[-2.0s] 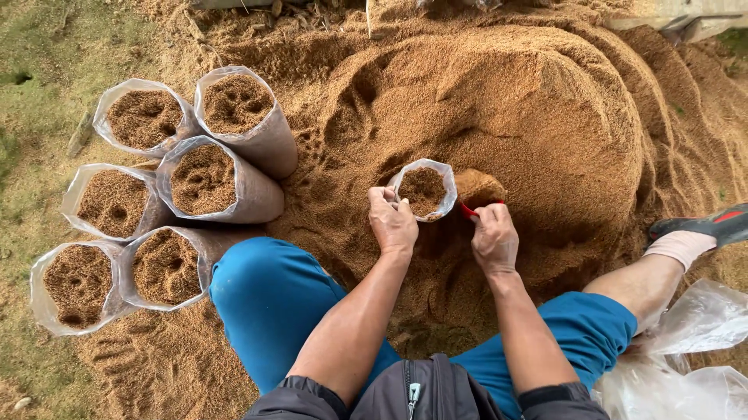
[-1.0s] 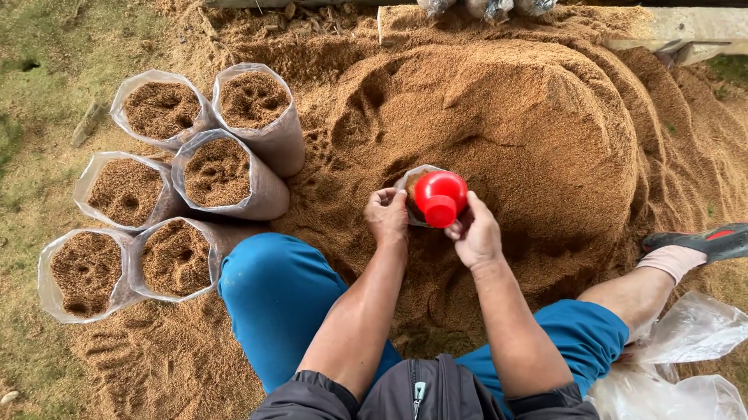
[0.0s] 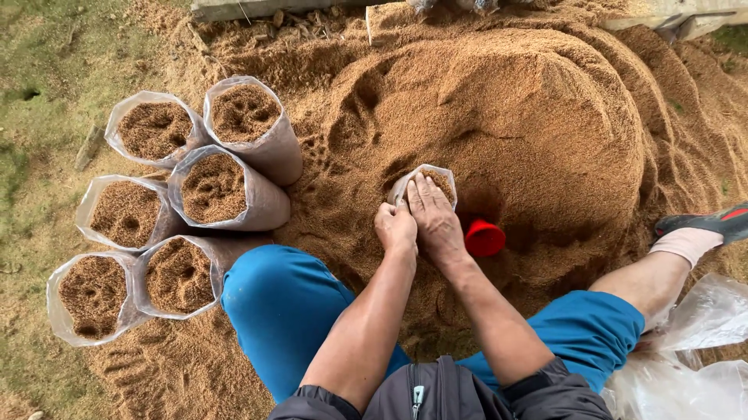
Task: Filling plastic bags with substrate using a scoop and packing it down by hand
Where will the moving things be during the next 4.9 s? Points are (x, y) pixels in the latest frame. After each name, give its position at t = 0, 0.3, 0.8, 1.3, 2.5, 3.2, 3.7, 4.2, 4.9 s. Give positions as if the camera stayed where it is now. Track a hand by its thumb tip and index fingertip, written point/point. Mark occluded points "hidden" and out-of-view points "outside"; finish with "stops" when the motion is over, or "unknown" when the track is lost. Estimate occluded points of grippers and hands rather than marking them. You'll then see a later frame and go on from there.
left hand: (403, 205)/(406, 216) (406, 204)/(403, 214) (415, 180)/(412, 169) (419, 175)/(418, 167) (420, 170)/(424, 163) (428, 176)/(431, 167) (418, 186)/(408, 178) (419, 201)/(401, 202) (412, 203)/(403, 198)
right hand: (417, 207)/(410, 185) (413, 214)/(410, 196) (429, 215)/(426, 196) (422, 206)/(420, 187) (419, 220)/(422, 196) (429, 218)/(424, 188) (422, 223)/(426, 202) (443, 207)/(449, 196) (454, 196)/(456, 184)

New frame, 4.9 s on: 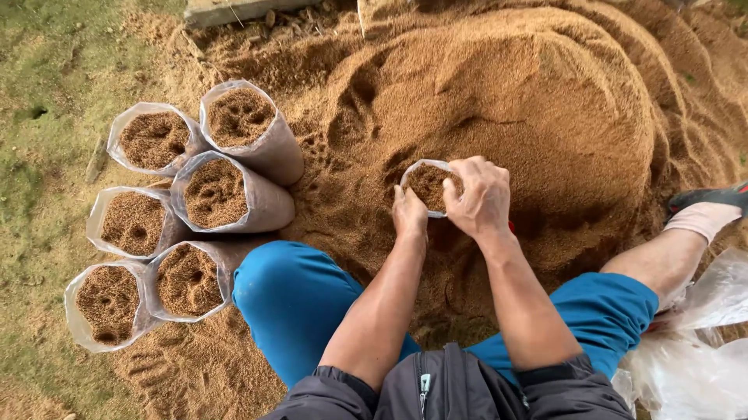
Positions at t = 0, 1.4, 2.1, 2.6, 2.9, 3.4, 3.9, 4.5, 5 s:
red plastic scoop: hidden (530, 218) (525, 201) (496, 171) (460, 172) (497, 202) (490, 230) stops
left hand: (407, 196)/(399, 191) (418, 186)/(402, 195) (425, 184)/(401, 187) (417, 174)/(402, 173) (415, 177)/(401, 175) (423, 193)/(400, 181) (414, 201)/(402, 180) (411, 198)/(402, 180) (407, 202)/(408, 189)
right hand: (449, 187)/(450, 174) (546, 224)/(553, 204) (524, 198)/(545, 193) (490, 181)/(521, 158) (452, 188)/(477, 163) (486, 199)/(514, 187) (446, 189)/(454, 178) (439, 193)/(447, 183) (452, 196)/(445, 185)

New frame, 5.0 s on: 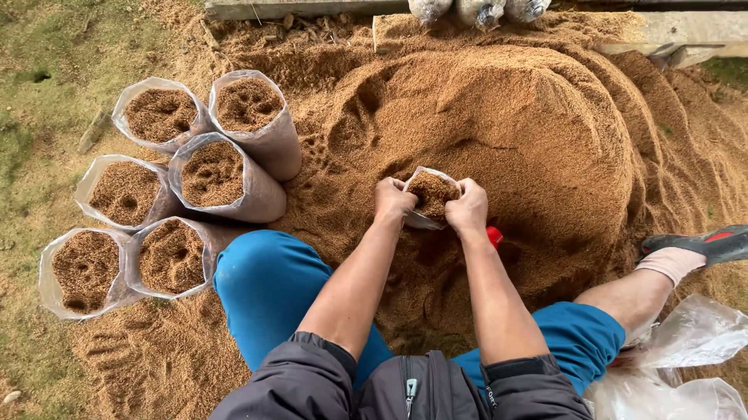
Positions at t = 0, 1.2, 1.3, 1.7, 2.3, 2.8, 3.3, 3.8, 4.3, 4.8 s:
red plastic scoop: (493, 236) (493, 236) (493, 236) (493, 236) (493, 236) (493, 236) (493, 236) (489, 232) (484, 235) (513, 209)
clear plastic bag of substrate: (431, 197) (421, 192) (421, 192) (425, 195) (420, 185) (428, 180) (435, 178) (436, 187) (430, 181) (435, 187)
left hand: (411, 206)/(414, 193) (394, 177)/(402, 177) (394, 177)/(397, 176) (397, 190)/(398, 177) (396, 191)/(399, 187) (404, 195)/(402, 183) (409, 176)/(405, 166) (418, 164)/(413, 156) (444, 209)/(443, 210) (420, 194)/(412, 188)
right hand: (456, 205)/(450, 194) (445, 171)/(442, 172) (445, 169)/(443, 170) (449, 169)/(450, 166) (415, 201)/(416, 198) (430, 206)/(424, 177) (421, 213)/(420, 184) (492, 243)/(508, 216) (478, 239)/(495, 233) (498, 212)/(521, 209)

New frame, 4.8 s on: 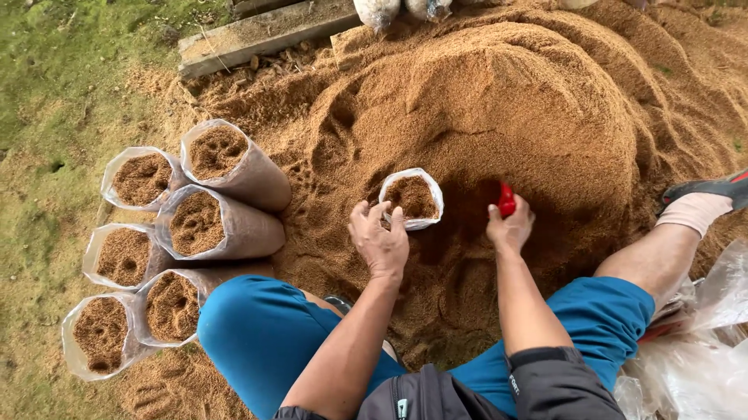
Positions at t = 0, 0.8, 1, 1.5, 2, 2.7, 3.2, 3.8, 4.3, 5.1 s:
red plastic scoop: (505, 199) (467, 178) (432, 188) (480, 201) (476, 208) stops
left hand: (397, 209)/(389, 204) (412, 213)/(395, 184) (413, 213)/(397, 186) (395, 205)/(376, 201) (397, 209)/(392, 203) (386, 208)/(388, 194) (394, 215)/(392, 218) (405, 203)/(385, 196) (396, 206)/(394, 195) (409, 214)/(389, 208)
right hand: (492, 205)/(515, 197) (460, 194)/(488, 168) (432, 207)/(449, 182) (482, 204)/(504, 198) (404, 238)/(411, 195) (416, 231)/(406, 208) (412, 223)/(410, 210) (439, 195)/(443, 187) (444, 201)/(443, 193) (437, 205)/(449, 188)

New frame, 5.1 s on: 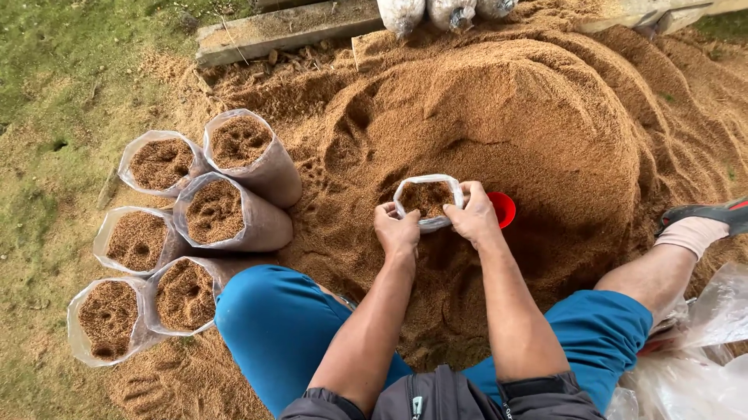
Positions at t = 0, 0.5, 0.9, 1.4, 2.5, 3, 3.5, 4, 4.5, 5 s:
red plastic scoop: (499, 210) (499, 210) (499, 210) hidden (464, 224) (462, 218) (466, 211) (413, 226) (441, 202) (470, 227)
left hand: (420, 214)/(400, 206) (401, 197)/(404, 197) (399, 193)/(404, 199) (416, 193)/(401, 189) (414, 208)/(407, 204) (413, 223)/(405, 198) (413, 220)/(406, 190) (409, 221)/(407, 190) (412, 214)/(407, 197) (410, 197)/(393, 197)
right hand: (447, 207)/(459, 191) (430, 227)/(416, 198) (422, 217)/(408, 197) (470, 206)/(473, 201) (464, 229)/(461, 218) (465, 223)/(470, 223) (476, 229)/(490, 225) (446, 207)/(453, 208) (501, 167)/(484, 180) (491, 212)/(498, 217)

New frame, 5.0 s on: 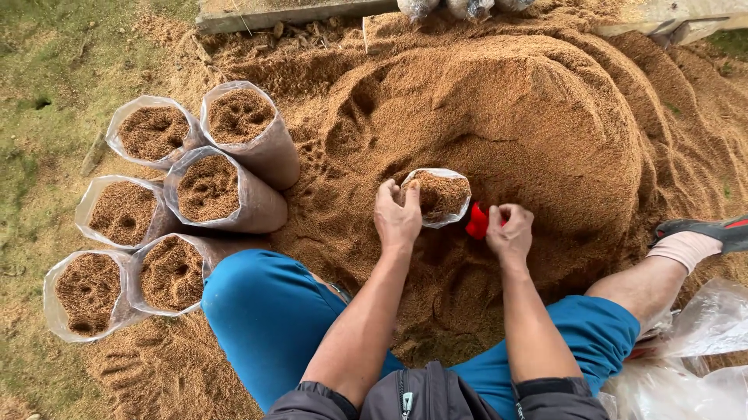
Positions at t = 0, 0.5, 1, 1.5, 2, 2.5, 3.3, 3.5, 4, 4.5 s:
left hand: (414, 186)/(396, 184) (412, 197)/(412, 189) (410, 181)/(414, 183) (405, 176)/(410, 178) (409, 179)/(412, 180) (409, 179)/(412, 178) (417, 186)/(426, 179) (414, 186)/(421, 176) (417, 183)/(410, 172) (426, 176)/(408, 173)
right hand: (491, 208)/(497, 213) (458, 194)/(459, 187) (421, 229)/(422, 191) (430, 210)/(421, 203) (433, 207)/(424, 202) (427, 202)/(419, 197) (438, 209)/(429, 202) (440, 215)/(433, 184) (421, 236)/(425, 199) (479, 240)/(485, 224)

